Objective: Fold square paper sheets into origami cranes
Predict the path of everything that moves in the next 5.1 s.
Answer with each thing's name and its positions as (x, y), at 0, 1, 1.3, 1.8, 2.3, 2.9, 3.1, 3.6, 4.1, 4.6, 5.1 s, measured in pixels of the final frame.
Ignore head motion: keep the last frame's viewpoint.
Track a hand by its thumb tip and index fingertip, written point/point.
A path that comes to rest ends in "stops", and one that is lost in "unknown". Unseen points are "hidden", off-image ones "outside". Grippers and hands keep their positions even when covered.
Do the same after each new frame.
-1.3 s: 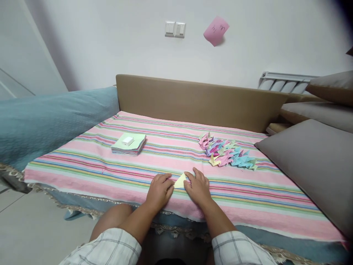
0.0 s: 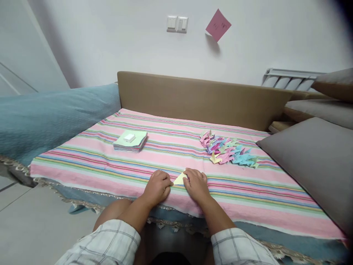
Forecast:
left hand: (168, 185)/(174, 186) (179, 192)/(183, 185) (179, 192)/(183, 185) (179, 192)/(183, 185) (179, 192)/(183, 185) (175, 183)/(170, 186) (177, 185)/(175, 179) (177, 183)/(174, 182) (177, 184)/(173, 183) (177, 184)/(173, 173) (175, 181)/(173, 175)
right hand: (185, 178)/(183, 174) (186, 178)/(182, 170) (185, 182)/(183, 177) (181, 185)/(177, 176) (183, 181)/(181, 172) (183, 181)/(181, 172) (184, 180)/(186, 167) (185, 180)/(186, 170) (184, 179)/(185, 175) (183, 181)/(181, 179) (181, 183)/(189, 164)

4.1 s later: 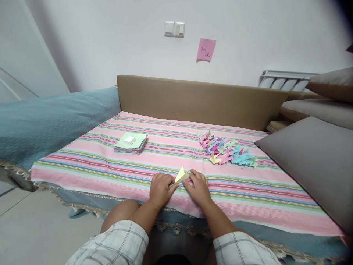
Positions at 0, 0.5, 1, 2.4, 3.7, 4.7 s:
left hand: (177, 185)/(174, 184) (178, 185)/(173, 174) (175, 182)/(173, 176) (173, 177)/(176, 178) (174, 181)/(173, 175) (172, 179)/(175, 176)
right hand: (185, 180)/(185, 176) (183, 181)/(182, 180) (182, 184)/(189, 165) (184, 178)/(183, 176) (185, 177)/(186, 174) (185, 176)/(185, 173)

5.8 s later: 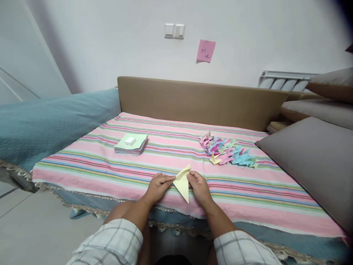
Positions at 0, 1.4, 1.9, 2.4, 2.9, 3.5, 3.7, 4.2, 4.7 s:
pale yellow origami paper: (183, 182) (180, 187) (176, 180) (175, 177) (178, 176) (181, 173) (181, 179) (182, 182) (182, 183)
left hand: (172, 181)/(176, 179) (175, 186)/(170, 186) (171, 178)/(171, 170) (170, 177)/(169, 172) (175, 186)/(172, 167) (167, 174)/(162, 162) (168, 174)/(161, 162) (167, 180)/(174, 178) (177, 198)/(176, 182)
right hand: (187, 174)/(186, 175) (188, 173)/(186, 178) (187, 175)/(184, 171) (184, 178)/(184, 174) (183, 179)/(185, 174) (192, 175)/(193, 170) (192, 179)/(192, 172) (197, 181)/(197, 170) (194, 201)/(192, 181)

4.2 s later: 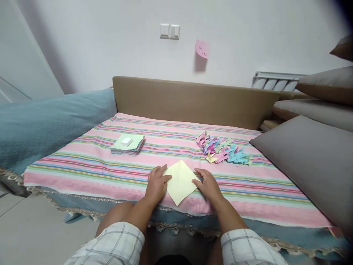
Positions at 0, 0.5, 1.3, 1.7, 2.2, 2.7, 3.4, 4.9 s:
pale yellow origami paper: (180, 181) (180, 182) (179, 173) stops
left hand: (165, 180)/(172, 178) (174, 197)/(174, 181) (164, 179)/(165, 178) (163, 179)/(161, 179) (163, 176)/(160, 178) (185, 202)/(186, 183) (185, 200)/(185, 182) (177, 190)/(176, 182)
right hand: (195, 180)/(194, 170) (191, 200)/(189, 181) (196, 181)/(193, 182) (196, 180)/(195, 183) (195, 178)/(197, 183) (195, 177)/(199, 183) (194, 186)/(187, 182) (199, 182)/(196, 183)

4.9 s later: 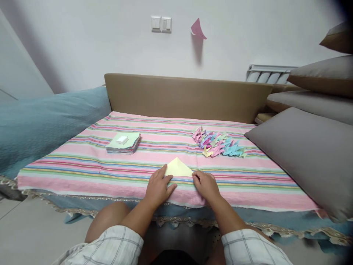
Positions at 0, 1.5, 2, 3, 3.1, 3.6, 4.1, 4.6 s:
pale yellow origami paper: (177, 168) (177, 173) (177, 173) (178, 175) (178, 175) (175, 177) (175, 170) (175, 170)
left hand: (175, 185)/(173, 177) (158, 175)/(162, 175) (166, 184)/(170, 175) (164, 182)/(169, 179) (165, 182)/(169, 179) (160, 180)/(166, 180) (158, 179)/(164, 177) (156, 178)/(158, 177)
right hand: (196, 176)/(193, 177) (198, 180)/(192, 177) (197, 179)/(192, 177) (187, 189)/(184, 189) (186, 190)/(182, 187) (189, 185)/(185, 177) (192, 179)/(188, 178) (192, 179)/(190, 179)

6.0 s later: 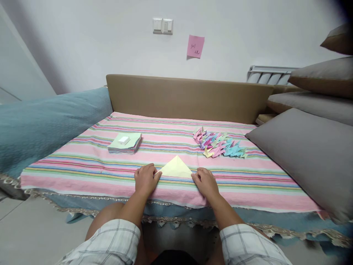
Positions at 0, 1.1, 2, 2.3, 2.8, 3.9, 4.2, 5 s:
pale yellow origami paper: (176, 169) (176, 168) (176, 169) (176, 169) (175, 169) (176, 170) (177, 170) (175, 183)
left hand: (160, 172)/(156, 174) (178, 192)/(182, 183) (178, 192)/(182, 184) (178, 192)/(182, 183) (176, 190)/(179, 180) (161, 174)/(160, 169) (160, 175)/(161, 170) (156, 177)/(160, 178)
right hand: (193, 174)/(196, 179) (184, 183)/(179, 177) (202, 180)/(195, 180) (200, 179)/(193, 177) (191, 184)/(182, 178) (191, 178)/(189, 172) (192, 178)/(191, 173) (194, 182)/(188, 178)

